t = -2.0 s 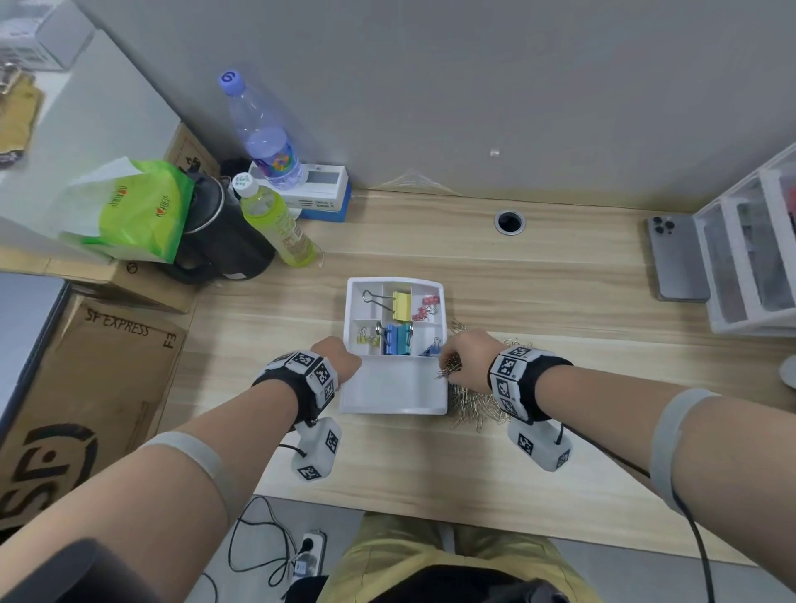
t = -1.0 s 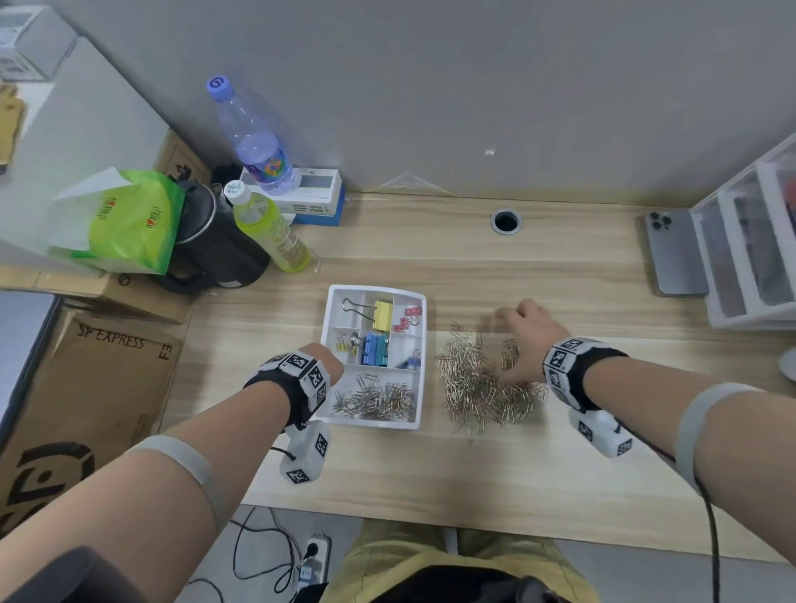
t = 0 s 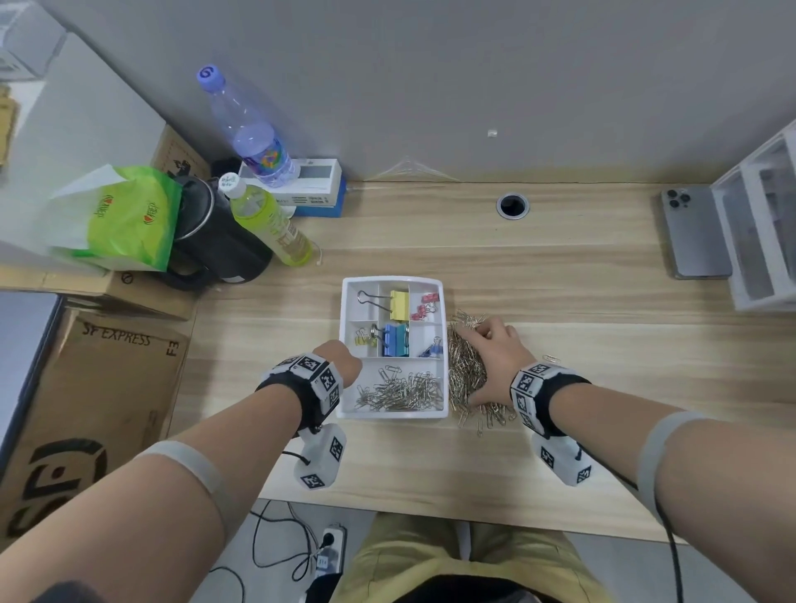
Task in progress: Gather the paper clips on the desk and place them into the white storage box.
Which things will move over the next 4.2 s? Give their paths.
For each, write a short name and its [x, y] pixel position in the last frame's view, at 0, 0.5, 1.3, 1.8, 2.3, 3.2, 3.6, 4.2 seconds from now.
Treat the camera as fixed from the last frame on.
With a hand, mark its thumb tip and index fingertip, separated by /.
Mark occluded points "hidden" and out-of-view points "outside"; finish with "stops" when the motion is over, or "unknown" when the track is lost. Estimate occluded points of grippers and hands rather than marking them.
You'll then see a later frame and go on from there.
bunch of silver paper clips: [468, 373] [473, 374] [475, 371] [409, 381] [472, 376] [479, 372] [474, 373] [470, 376]
left hand: [347, 366]/[344, 372] [352, 362]/[348, 367] [356, 366]/[347, 372] [346, 368]/[348, 372] [331, 361]/[332, 367] [325, 366]/[313, 375] [325, 367]/[324, 376] [328, 363]/[330, 377]
right hand: [465, 402]/[458, 327] [469, 376]/[461, 358] [465, 368]/[455, 366] [406, 394]/[396, 381] [454, 365]/[446, 337] [542, 357]/[528, 353] [513, 377]/[503, 386] [497, 440]/[481, 335]

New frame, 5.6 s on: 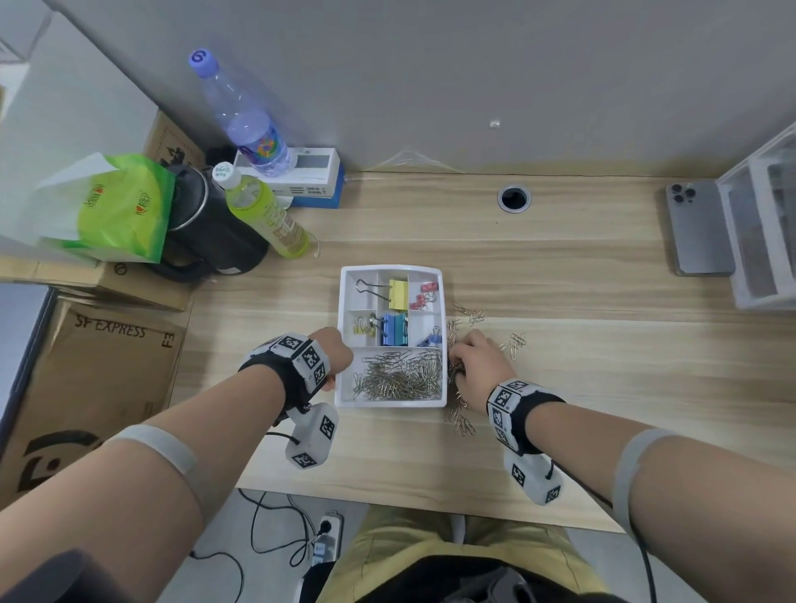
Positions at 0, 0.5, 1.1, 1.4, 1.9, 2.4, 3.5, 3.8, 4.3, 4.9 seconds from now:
white storage box: [392, 336] [392, 335] [390, 336] [391, 336] [373, 341] [372, 342] [384, 345] [385, 346] stops
bunch of silver paper clips: [460, 373] [471, 372] [400, 380] [406, 378] [476, 380] [464, 387] [478, 382] stops
left hand: [335, 361]/[338, 367] [332, 360]/[342, 360] [331, 360]/[338, 361] [331, 360]/[340, 360] [313, 363]/[321, 365] [314, 362]/[320, 367] [324, 364]/[330, 373] stops
right hand: [464, 373]/[450, 363] [473, 364]/[462, 366] [400, 389]/[388, 375] [431, 374]/[402, 361] [461, 337]/[465, 302] [472, 372]/[448, 359] [511, 370]/[504, 338] [525, 362]/[509, 327] [507, 404]/[486, 344] [478, 422]/[485, 345]

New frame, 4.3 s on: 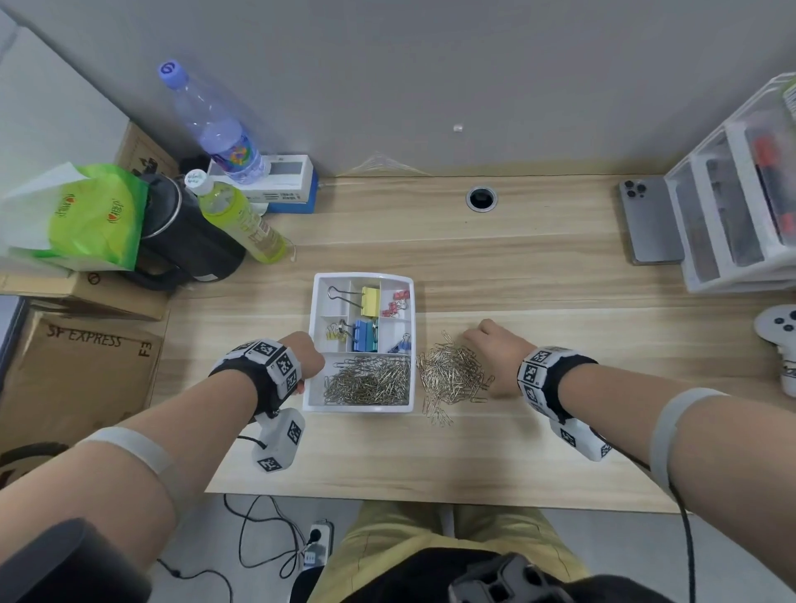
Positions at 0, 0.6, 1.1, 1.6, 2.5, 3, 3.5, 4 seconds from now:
bunch of silver paper clips: [453, 374] [449, 371] [435, 376] [433, 375] [442, 372] [435, 362] [384, 375] [448, 379]
right hand: [482, 393]/[460, 337] [454, 412]/[459, 338] [429, 414]/[435, 341] [425, 403]/[426, 343] [446, 373]/[435, 365] [429, 371]/[419, 369] [396, 378]/[374, 373] [472, 398]/[477, 340]

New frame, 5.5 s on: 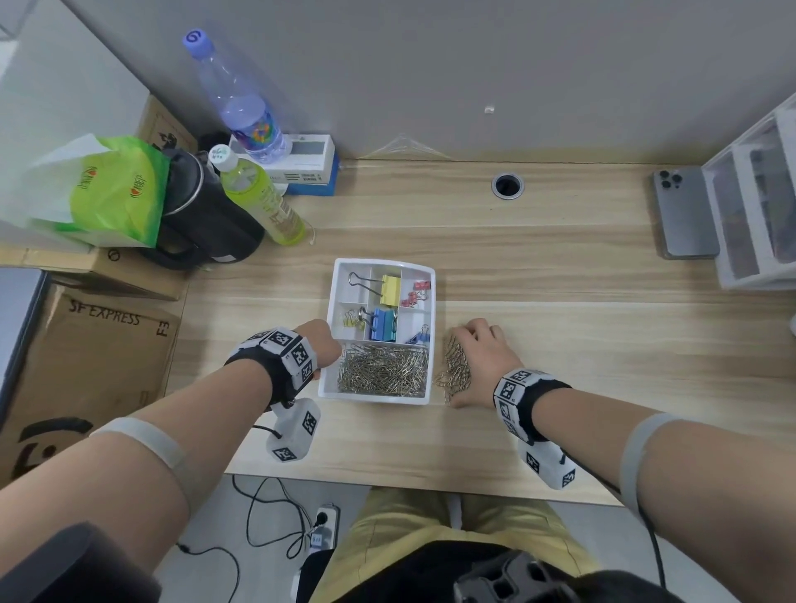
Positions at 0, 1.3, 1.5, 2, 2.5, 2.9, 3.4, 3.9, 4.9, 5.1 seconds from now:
bunch of silver paper clips: [455, 367] [473, 354] [457, 342] [410, 365] [466, 363] [460, 360] [459, 361] [457, 365] [446, 369] [447, 364]
right hand: [449, 404]/[452, 334] [475, 360]/[463, 362] [449, 352]/[442, 353] [400, 371]/[395, 361] [491, 394]/[480, 329] [460, 380]/[458, 336] [487, 372]/[467, 341] [477, 380]/[464, 369] [451, 372]/[445, 373] [456, 368]/[449, 369]

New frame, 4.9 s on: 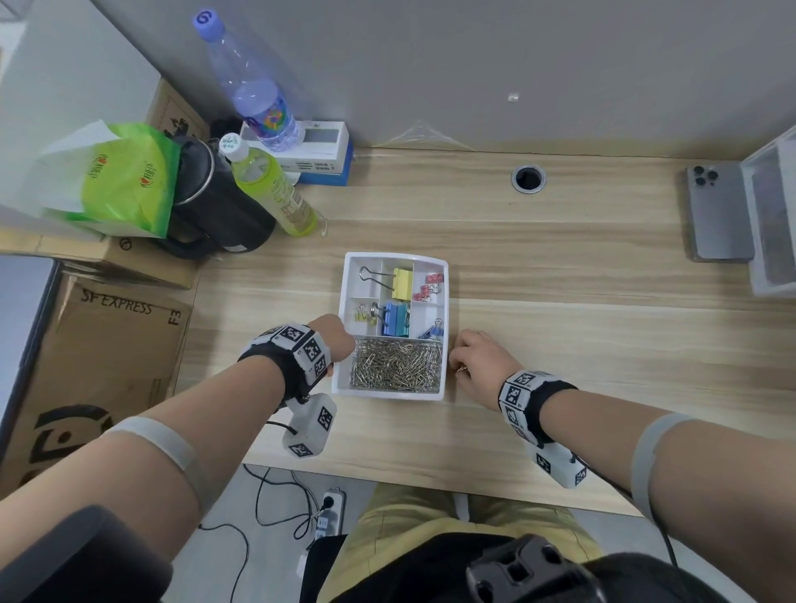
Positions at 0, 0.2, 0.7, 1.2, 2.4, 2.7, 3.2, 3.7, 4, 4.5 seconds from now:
bunch of silver paper clips: [456, 368] [458, 364] [469, 352] [406, 370] [470, 350] [464, 360] [474, 372] [467, 375] [464, 378] [421, 353]
right hand: [462, 372]/[455, 372] [467, 368]/[460, 368] [473, 357]/[458, 359] [410, 375]/[398, 376] [467, 360]/[460, 349] [474, 361]/[456, 362] [478, 384]/[461, 370] [484, 378]/[461, 372] [484, 378]/[465, 374] [435, 362]/[421, 344]

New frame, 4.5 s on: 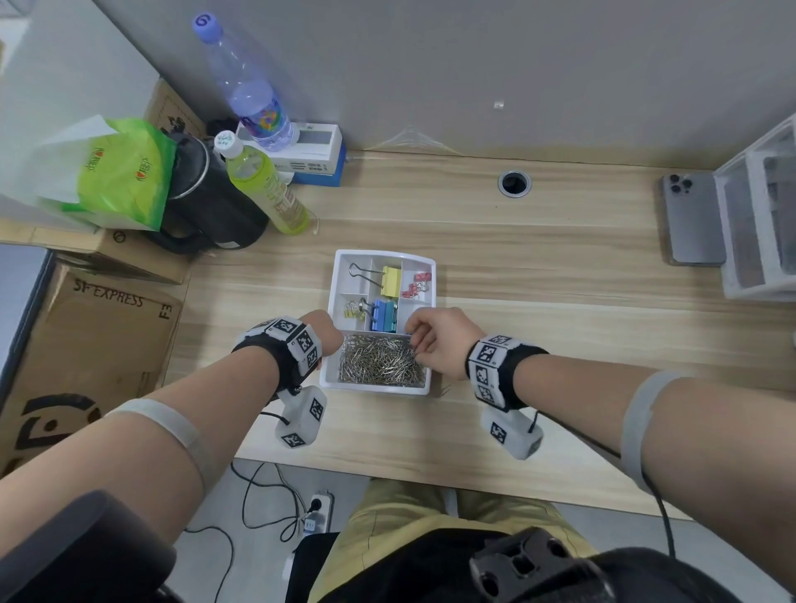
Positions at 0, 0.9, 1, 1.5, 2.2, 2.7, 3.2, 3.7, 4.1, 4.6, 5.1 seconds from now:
white storage box: [381, 321] [364, 324] [364, 324] [363, 324] [364, 323] [364, 324] [364, 324] [367, 323] [368, 323] [366, 324] [386, 320]
bunch of silver paper clips: [408, 349] [370, 362] stops
left hand: [324, 340]/[330, 342] [308, 342]/[311, 346] [309, 342]/[312, 346] [306, 342]/[312, 344] [306, 342]/[312, 348] [305, 343]/[312, 346] [306, 343]/[311, 349] [310, 344]/[317, 350] [308, 343]/[317, 348] [308, 343]/[316, 348] [327, 338]/[332, 345]
right hand: [420, 356]/[407, 339] [448, 342]/[441, 338] [436, 354]/[432, 341] [456, 358]/[446, 363] [450, 372]/[441, 372] [441, 387]/[437, 388] [459, 370]/[453, 371] [461, 373]/[462, 377] [465, 378]/[454, 373] [470, 372]/[465, 380] [408, 369]/[406, 360]

